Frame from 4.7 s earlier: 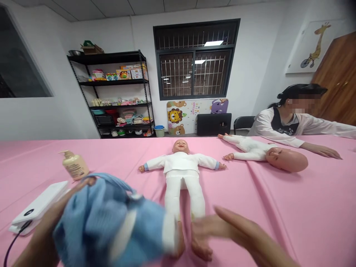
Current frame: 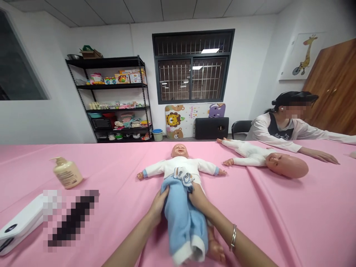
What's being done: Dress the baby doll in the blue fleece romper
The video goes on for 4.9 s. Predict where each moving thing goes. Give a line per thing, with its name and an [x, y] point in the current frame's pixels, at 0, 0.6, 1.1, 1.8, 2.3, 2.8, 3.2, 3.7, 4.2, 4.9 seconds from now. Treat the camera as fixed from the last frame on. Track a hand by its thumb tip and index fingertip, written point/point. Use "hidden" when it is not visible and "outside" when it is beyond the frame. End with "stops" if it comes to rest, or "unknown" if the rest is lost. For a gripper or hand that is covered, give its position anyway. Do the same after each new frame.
baby doll in white top with blue cuffs: [181, 167] [181, 167] [181, 167] [183, 176] [183, 169] stops
blue fleece romper: [182, 211] [179, 200] [184, 222] [187, 230] [194, 209] [188, 203] [186, 194] [185, 188] stops
left hand: [170, 185]/[174, 184] [164, 176]/[164, 174] [177, 204]/[183, 198] [185, 204]/[194, 202] [190, 202]/[193, 183] [188, 182]/[193, 184] [173, 180]/[169, 170] [172, 167]/[173, 172] [169, 168]/[169, 168] [170, 178]/[173, 174]
right hand: [188, 190]/[181, 183] [187, 183]/[186, 180] [197, 187]/[198, 180] [185, 188]/[182, 178] [200, 186]/[196, 182] [198, 183]/[193, 184] [203, 181]/[199, 177] [195, 168]/[192, 168] [194, 176]/[192, 175] [197, 174]/[196, 177]

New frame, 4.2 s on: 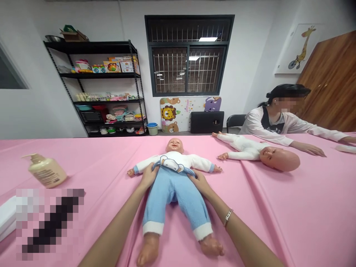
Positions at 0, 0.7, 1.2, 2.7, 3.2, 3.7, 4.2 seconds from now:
baby doll in white top with blue cuffs: [175, 168] [174, 168] [177, 170] [178, 176] [178, 182] [176, 177] [177, 175]
blue fleece romper: [174, 185] [175, 186] [180, 191] hidden [187, 202] [183, 200] [178, 199]
left hand: [160, 166]/[161, 165] [161, 176]/[164, 172] [156, 169]/[156, 172] unknown
right hand: [187, 174]/[184, 172] [190, 171]/[189, 173] [198, 168]/[193, 166] [138, 176]/[137, 166] [161, 175]/[169, 174] [164, 154]/[164, 159] [163, 156]/[165, 154]

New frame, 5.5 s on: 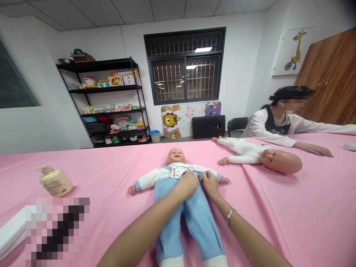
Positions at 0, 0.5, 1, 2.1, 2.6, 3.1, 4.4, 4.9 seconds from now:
baby doll in white top with blue cuffs: [178, 179] [176, 180] [175, 179] [170, 178] [175, 179] stops
blue fleece romper: [188, 208] [186, 209] [186, 207] [183, 210] [179, 202] [180, 203] [181, 197] [180, 197]
left hand: [195, 180]/[197, 180] [193, 175]/[196, 164] [195, 178]/[193, 168] [198, 182]/[197, 170] [169, 164]/[164, 162] [166, 178]/[164, 185] [154, 178]/[154, 176] [174, 170]/[169, 177]
right hand: [200, 175]/[200, 179] [203, 164]/[207, 161] [198, 172]/[191, 167] unknown

